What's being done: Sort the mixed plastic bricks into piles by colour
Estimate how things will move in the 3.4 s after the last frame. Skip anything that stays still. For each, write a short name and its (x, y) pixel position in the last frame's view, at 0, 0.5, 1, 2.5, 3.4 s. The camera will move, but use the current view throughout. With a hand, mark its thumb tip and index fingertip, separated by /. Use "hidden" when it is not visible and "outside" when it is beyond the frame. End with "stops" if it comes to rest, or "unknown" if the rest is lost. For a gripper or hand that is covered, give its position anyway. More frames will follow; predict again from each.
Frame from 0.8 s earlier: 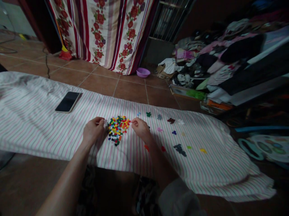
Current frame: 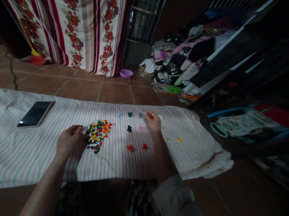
small white brick: (145, 113) (164, 120) (162, 121) hidden hidden
right hand: (144, 114)/(145, 113) (164, 118)/(166, 119) (165, 122)/(167, 120) (115, 125)/(110, 122) (112, 126)/(111, 124)

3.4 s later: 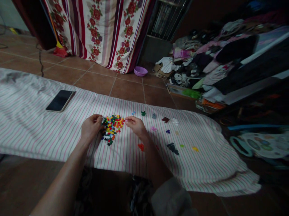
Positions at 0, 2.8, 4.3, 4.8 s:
small pink brick: (126, 121) (152, 127) hidden hidden
right hand: (126, 123)/(124, 121) (154, 131)/(150, 126) (122, 122)/(118, 121) (122, 123)/(119, 122)

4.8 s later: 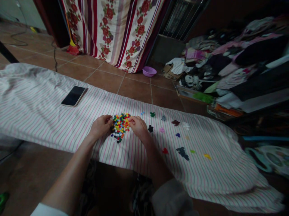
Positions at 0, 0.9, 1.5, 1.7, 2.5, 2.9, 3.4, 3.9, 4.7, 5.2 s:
small orange brick: hidden hidden (129, 122) (129, 122) (148, 117) (170, 122) (194, 130) (171, 136) (149, 143) hidden
left hand: (112, 120)/(111, 118) (112, 119)/(112, 118) (112, 119)/(111, 118) (112, 119)/(112, 118) (112, 119)/(111, 118) (113, 119)/(111, 118) (112, 119)/(111, 119) (113, 118)/(110, 119) (111, 118)/(109, 117) (115, 121)/(119, 110)
right hand: (131, 122)/(128, 121) (132, 125)/(128, 123) (130, 124)/(129, 125) (130, 124)/(128, 123) (149, 119)/(147, 117) (169, 122)/(169, 121) (194, 132)/(191, 129) (174, 140)/(170, 137) (154, 143)/(148, 144) (142, 131)/(135, 129)

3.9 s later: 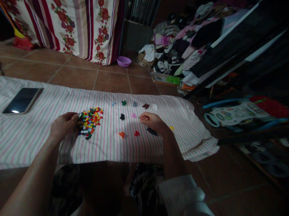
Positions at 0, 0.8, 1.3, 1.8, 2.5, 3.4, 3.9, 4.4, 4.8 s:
small orange brick: (140, 118) (121, 130) hidden hidden hidden hidden hidden hidden hidden
small orange brick: hidden hidden hidden hidden (96, 118) (109, 114) (120, 128) (120, 132) (120, 132)
heap of mixed coloured bricks: (89, 121) (89, 121) (90, 121) (85, 117) (90, 121) stops
left hand: (77, 115)/(77, 116) (76, 115)/(76, 115) (79, 118)/(82, 105) (90, 125)/(97, 120) (62, 116)/(66, 113) (68, 116)/(71, 113) (69, 117)/(70, 115) stops
right hand: (142, 121)/(140, 120) (125, 129)/(120, 131) (108, 121)/(103, 120) (88, 118)/(81, 116) (97, 119)/(94, 119) (111, 116)/(108, 116) (123, 126)/(119, 129) (122, 130)/(119, 134) (125, 138)/(119, 133)

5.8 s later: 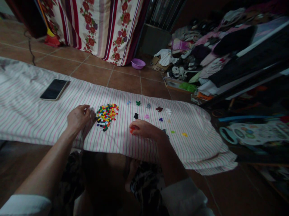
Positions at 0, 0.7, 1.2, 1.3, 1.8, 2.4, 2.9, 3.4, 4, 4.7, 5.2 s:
small orange brick: hidden hidden hidden hidden (111, 121) (133, 126) (132, 126) hidden hidden hidden hidden
small orange brick: hidden hidden hidden hidden hidden hidden hidden hidden (111, 120) (123, 119) (134, 125)
left hand: (89, 109)/(88, 107) (89, 109)/(89, 108) (89, 110)/(89, 108) (88, 110)/(89, 108) (88, 110)/(89, 109) (89, 110)/(88, 109) (89, 110)/(88, 109) (90, 110)/(90, 110) (90, 112)/(91, 112) stops
right hand: (134, 132)/(132, 132) (122, 123)/(118, 125) (109, 125)/(107, 126) (109, 126)/(108, 126) (115, 124)/(111, 125) (137, 127)/(132, 131) (136, 126)/(131, 128) (131, 122)/(127, 125) (113, 123)/(111, 124) (125, 122)/(123, 123) (136, 127)/(134, 128)

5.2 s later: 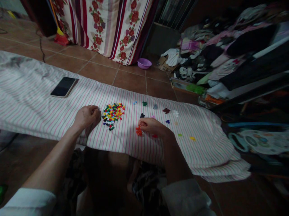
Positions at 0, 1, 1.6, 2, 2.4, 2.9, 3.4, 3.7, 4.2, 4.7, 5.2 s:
left hand: (98, 110)/(98, 110) (99, 110)/(98, 109) (109, 128)/(105, 121) (110, 130)/(109, 122) (109, 123)/(108, 120) (104, 115)/(106, 114) (104, 113)/(106, 109) (102, 113)/(105, 111) (104, 115)/(107, 111) (107, 115)/(107, 113) (110, 114)/(110, 112)
right hand: (143, 128)/(140, 128) (143, 124)/(140, 126) (116, 128)/(113, 129) (115, 126)/(112, 127) (116, 122)/(114, 123) (114, 118)/(111, 118) (112, 124)/(108, 126) (116, 120)/(111, 118) (117, 117)/(112, 118) (117, 118)/(113, 118) (115, 115)/(112, 115)

